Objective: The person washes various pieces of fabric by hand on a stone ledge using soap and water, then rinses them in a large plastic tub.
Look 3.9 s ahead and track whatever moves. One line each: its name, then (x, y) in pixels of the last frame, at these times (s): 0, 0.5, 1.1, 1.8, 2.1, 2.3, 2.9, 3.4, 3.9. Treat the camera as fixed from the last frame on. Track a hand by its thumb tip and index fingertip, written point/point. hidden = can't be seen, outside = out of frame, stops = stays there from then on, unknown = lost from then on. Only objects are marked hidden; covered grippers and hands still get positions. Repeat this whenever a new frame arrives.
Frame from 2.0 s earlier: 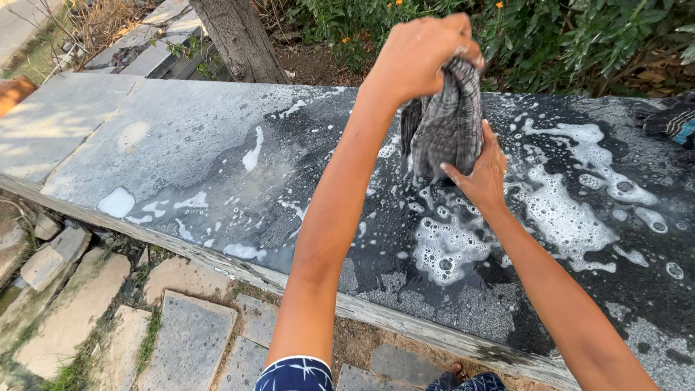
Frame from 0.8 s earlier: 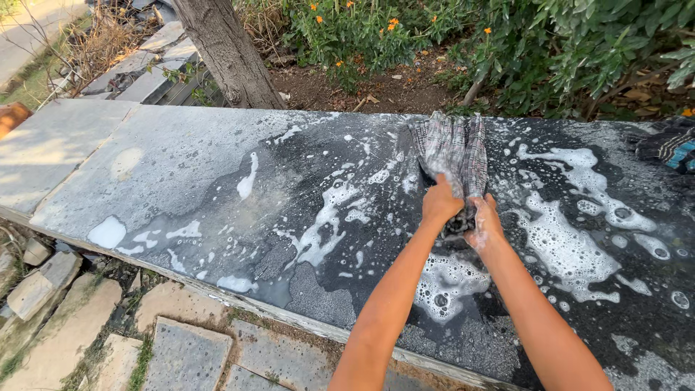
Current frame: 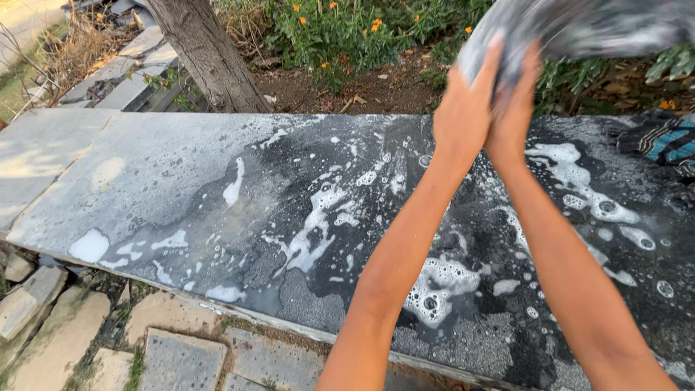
light grey checked cloth: (565, 27) (469, 147) (515, 41) (660, 133) (550, 13) (434, 150) (643, 149) (435, 144) (463, 152)
left hand: (482, 96)/(489, 58) (494, 164)/(486, 167) (487, 120)/(494, 97) (617, 80)/(672, 37) (511, 74)/(516, 52) (442, 186)/(439, 186) (595, 96)/(644, 60) (442, 176)/(436, 183) (445, 133)/(445, 128)
right hand: (501, 83)/(528, 47) (501, 174)/(518, 163) (502, 128)/(517, 99) (603, 109)/(672, 94) (514, 91)/(538, 61) (446, 205)/(452, 179) (560, 122)/(588, 93) (462, 204)/(459, 174) (485, 137)/(484, 125)

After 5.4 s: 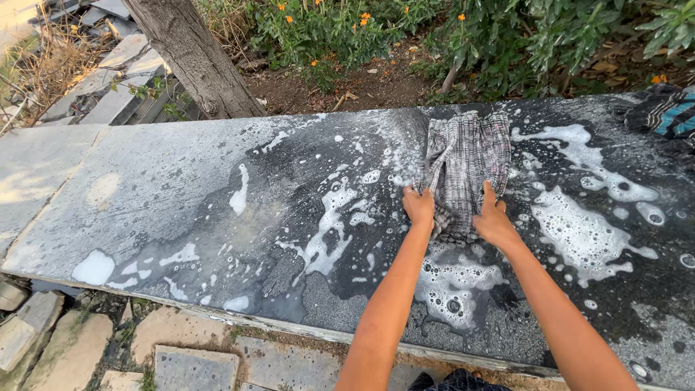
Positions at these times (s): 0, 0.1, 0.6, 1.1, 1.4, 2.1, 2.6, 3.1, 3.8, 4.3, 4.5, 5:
light grey checked cloth: (465, 168) (466, 171) (489, 150) (588, 6) (447, 149) (597, 5) (444, 158) (470, 148) (493, 137) (489, 152) (488, 146) (461, 157)
left hand: (433, 189)/(419, 184) (447, 191)/(432, 185) (526, 189)/(532, 174) (519, 73)/(526, 40) (451, 186)/(449, 184) (520, 43)/(536, 14) (442, 183)/(442, 177) (443, 67)/(457, 78) (520, 154)/(483, 86) (477, 146)/(514, 132) (472, 151)/(525, 126) (491, 128)/(489, 109)
right hand: (474, 216)/(491, 180) (473, 211)/(495, 184) (530, 183)/(521, 184) (529, 67)/(561, 30) (459, 187)/(460, 172) (546, 45)/(579, 10) (450, 187)/(453, 166) (460, 148)/(487, 83) (482, 89)/(509, 60) (552, 68)/(479, 42) (560, 88)/(484, 40) (465, 83)/(466, 72)

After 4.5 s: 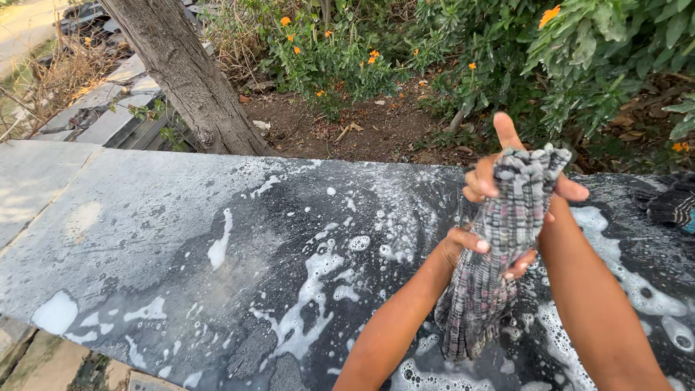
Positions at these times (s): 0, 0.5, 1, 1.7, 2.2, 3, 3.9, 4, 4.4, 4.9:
light grey checked cloth: (497, 244) (466, 239) (440, 254) (427, 133) (411, 123) (404, 133) (371, 171) (368, 166) (368, 158) (475, 174)
left hand: (478, 248)/(543, 225) (503, 210)/(501, 184) (469, 199)/(450, 177) (451, 132)/(404, 114) (446, 138)/(432, 118) (414, 151)/(420, 136) (420, 180)/(408, 167) (412, 185)/(402, 170) (401, 181)/(402, 169) (514, 223)/(499, 187)
right hand: (588, 192)/(498, 124) (474, 161)/(476, 148) (428, 179)/(430, 157) (446, 178)/(488, 139) (427, 172)/(478, 134) (421, 201)/(417, 165) (408, 215)/(420, 162) (405, 220)/(414, 173) (400, 218)/(403, 180) (508, 211)/(529, 185)

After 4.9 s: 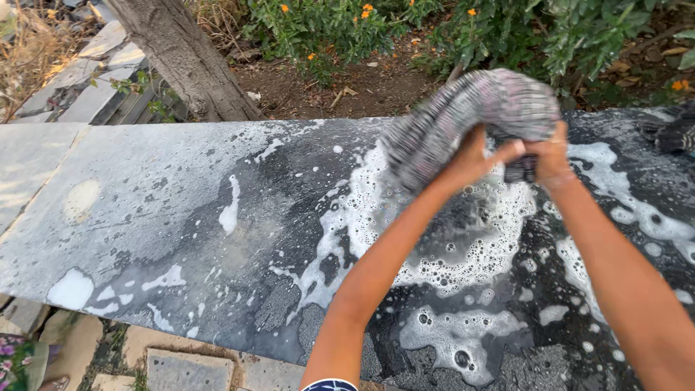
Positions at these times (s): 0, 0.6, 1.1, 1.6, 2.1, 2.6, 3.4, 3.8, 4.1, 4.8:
light grey checked cloth: (478, 114) (671, 178) (654, 183) (660, 173) (652, 176) (660, 189) stops
left hand: (521, 155)/(503, 124) (536, 203)/(527, 174) (579, 220)/(583, 180) (564, 167)/(543, 138) (573, 219)/(550, 176) (491, 201)/(472, 167) (535, 176)/(520, 146) (515, 144)/(501, 119) (492, 137)/(474, 114) (517, 183)/(500, 150)
right hand: (512, 149)/(533, 121) (659, 202)/(674, 206) (632, 217)/(686, 233) (631, 195)/(679, 213) (646, 212)/(681, 220) (528, 236)/(558, 210) (522, 187)/(528, 162) (511, 167)/(521, 144) stops

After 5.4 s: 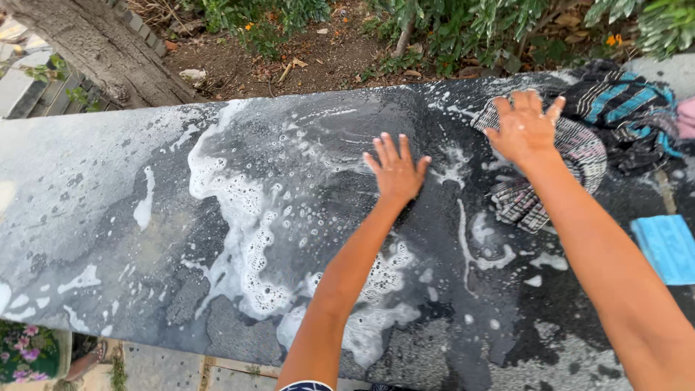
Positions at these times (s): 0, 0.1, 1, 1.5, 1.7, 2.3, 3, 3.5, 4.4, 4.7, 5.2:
light grey checked cloth: (552, 163) (547, 162) (533, 164) (536, 165) (547, 172) (593, 154) (589, 145) stops
left hand: (428, 156)/(401, 133) (461, 161)/(434, 134) (492, 143)/(469, 118) (493, 138)/(470, 115) (495, 139)/(471, 118) (492, 138)/(465, 116) outside outside outside outside outside
right hand: (485, 134)/(497, 101) (501, 140)/(514, 94) (490, 139)/(503, 89) (496, 138)/(504, 93) (514, 126)/(495, 98) (571, 118)/(569, 66) outside outside outside outside outside

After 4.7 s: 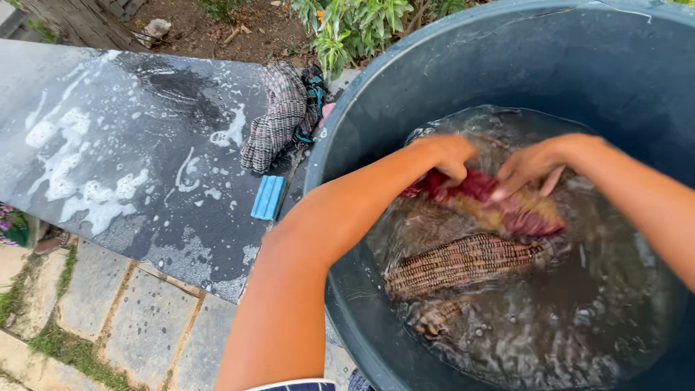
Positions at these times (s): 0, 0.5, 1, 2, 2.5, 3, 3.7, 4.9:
red and yellow patterned cloth: (483, 201) (482, 202) (472, 247) stops
dark checked cloth with pink stripes: (491, 125) (490, 139) (499, 121) (549, 50) (493, 170) (477, 151) (530, 47) (527, 171)
left hand: (442, 182)/(464, 163) (448, 190)/(459, 175) (479, 153)/(468, 118) (505, 29)/(492, 50) (447, 185)/(455, 116) (458, 139)/(457, 111) (449, 3)/outside (456, 130)/(447, 122)
right hand: (498, 197)/(501, 188) (501, 157)/(492, 119) (494, 137)/(504, 110) (570, 25)/(593, 3) (474, 186)/(466, 120) (467, 143)/(478, 114) (572, 36)/outside (483, 158)/(492, 119)

